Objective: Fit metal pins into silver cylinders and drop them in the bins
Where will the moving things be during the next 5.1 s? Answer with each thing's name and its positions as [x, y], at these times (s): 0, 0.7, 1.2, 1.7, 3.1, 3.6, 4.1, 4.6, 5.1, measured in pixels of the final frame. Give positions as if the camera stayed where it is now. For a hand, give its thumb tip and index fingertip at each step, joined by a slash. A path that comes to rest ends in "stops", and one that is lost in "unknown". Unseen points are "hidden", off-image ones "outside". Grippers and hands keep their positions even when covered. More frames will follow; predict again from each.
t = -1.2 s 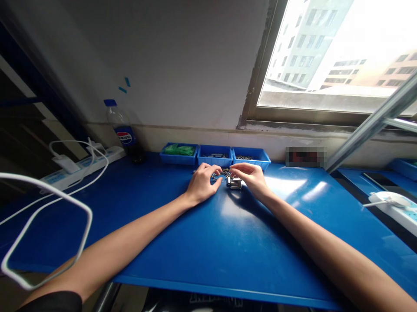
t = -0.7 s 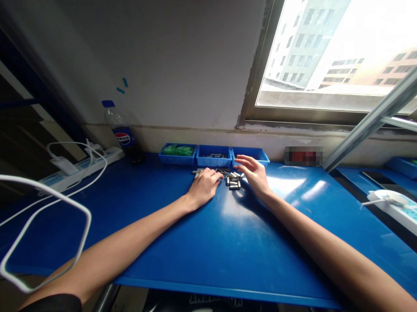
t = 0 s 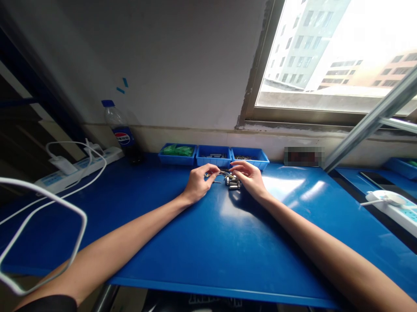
right hand: [233, 171]/[231, 165] [227, 173]/[226, 171] [239, 162]/[239, 156] [233, 168]/[231, 164] [235, 168]/[236, 158] [235, 169]/[234, 162] [225, 179]/[223, 174] [235, 167]/[238, 153] [233, 170]/[234, 160]

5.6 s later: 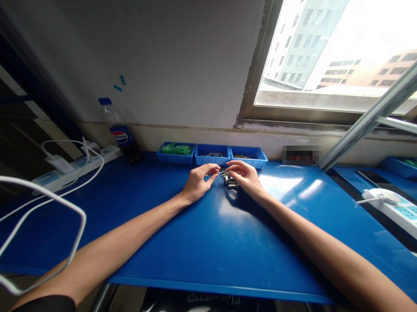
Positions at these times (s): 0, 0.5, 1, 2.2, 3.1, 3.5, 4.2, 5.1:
left hand: [218, 174]/[220, 170] [218, 176]/[220, 168] [216, 178]/[219, 177] [222, 175]/[219, 161] [214, 171]/[216, 168] [217, 174]/[216, 168] [212, 180]/[220, 173] [216, 182]/[215, 183]
right hand: [229, 172]/[227, 165] [226, 172]/[224, 170] [235, 168]/[233, 156] [224, 176]/[223, 174] [231, 168]/[229, 164] [222, 177]/[220, 172] [234, 163]/[237, 151] [234, 166]/[233, 160]

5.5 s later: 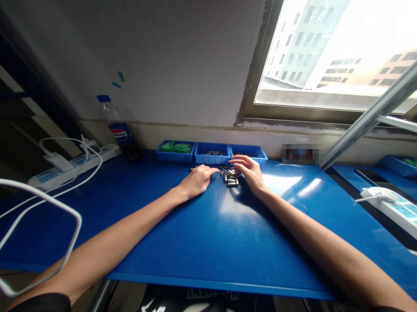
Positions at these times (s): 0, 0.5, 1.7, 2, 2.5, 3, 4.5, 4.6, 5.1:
left hand: [210, 177]/[220, 172] [221, 171]/[216, 171] [216, 175]/[222, 176] [215, 174]/[224, 170] [217, 171]/[225, 167] [220, 176]/[222, 166] [213, 167]/[218, 164] [217, 168]/[220, 162] [218, 173]/[220, 166]
right hand: [234, 164]/[233, 159] [224, 172]/[223, 168] [236, 163]/[233, 160] [234, 165]/[232, 161] [233, 165]/[231, 163] [223, 174]/[221, 173] [239, 162]/[236, 161] [238, 162]/[235, 161] [224, 174]/[223, 171]

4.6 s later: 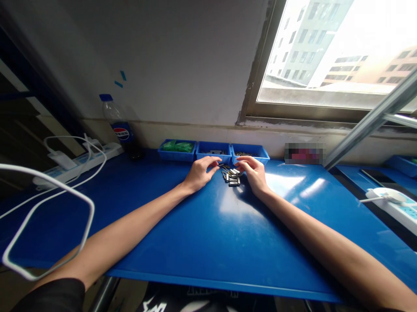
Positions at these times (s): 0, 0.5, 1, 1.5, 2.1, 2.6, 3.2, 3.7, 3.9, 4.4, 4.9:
small metal pin: hidden hidden hidden hidden hidden hidden hidden [221, 164] [227, 165] [241, 151] hidden
left hand: [218, 167]/[221, 162] [219, 173]/[221, 166] [220, 173]/[230, 167] [220, 170]/[229, 173] [222, 166]/[230, 156] [225, 169]/[232, 156] [219, 173]/[224, 169] [219, 166]/[227, 162] [223, 166]/[226, 159] [224, 170]/[232, 168] [221, 171]/[230, 167]
right hand: [239, 161]/[236, 160] [226, 173]/[225, 171] [240, 158]/[241, 149] [238, 162]/[236, 157] [234, 164]/[233, 160] [230, 169]/[228, 167] [242, 163]/[240, 158] [239, 163]/[237, 160] [231, 167]/[230, 162] [243, 158]/[243, 153] [242, 160]/[240, 156]

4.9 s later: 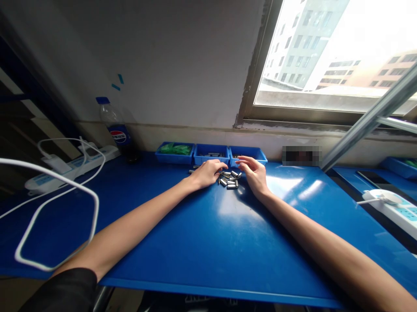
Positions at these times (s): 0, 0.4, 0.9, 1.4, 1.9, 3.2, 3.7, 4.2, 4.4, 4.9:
small metal pin: hidden hidden [220, 170] [226, 167] [234, 160] hidden hidden hidden hidden hidden
small metal pin: hidden hidden hidden [218, 181] [218, 181] [218, 181] [218, 174] [219, 168] [220, 168] [226, 167]
left hand: [219, 173]/[228, 170] [217, 171]/[228, 166] [217, 173]/[226, 170] [225, 168]/[229, 157] [220, 171]/[226, 170] [226, 174]/[225, 166] [218, 179]/[221, 174] [216, 172]/[221, 168] [218, 171]/[222, 170] [226, 169]/[223, 165]
right hand: [240, 163]/[237, 158] [239, 164]/[236, 162] [239, 164]/[236, 163] [233, 167]/[231, 164] [234, 163]/[234, 162] [230, 171]/[227, 169] [237, 166]/[237, 155] [236, 167]/[235, 160] [235, 168]/[233, 162] [230, 171]/[229, 167]

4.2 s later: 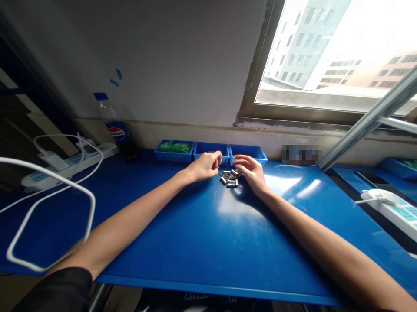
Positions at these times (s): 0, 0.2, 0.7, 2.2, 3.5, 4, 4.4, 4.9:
left hand: [216, 170]/[221, 166] [217, 169]/[222, 168] [226, 167]/[224, 164] [220, 167]/[226, 162] [222, 175]/[226, 178] [220, 173]/[219, 175] [221, 170]/[221, 169] [222, 172]/[221, 172]
right hand: [236, 166]/[235, 159] [235, 166]/[233, 160] [230, 169]/[229, 165] [234, 167]/[231, 164] [239, 165]/[238, 155] [239, 166]/[237, 157] [231, 167]/[230, 163] [227, 172]/[226, 170]

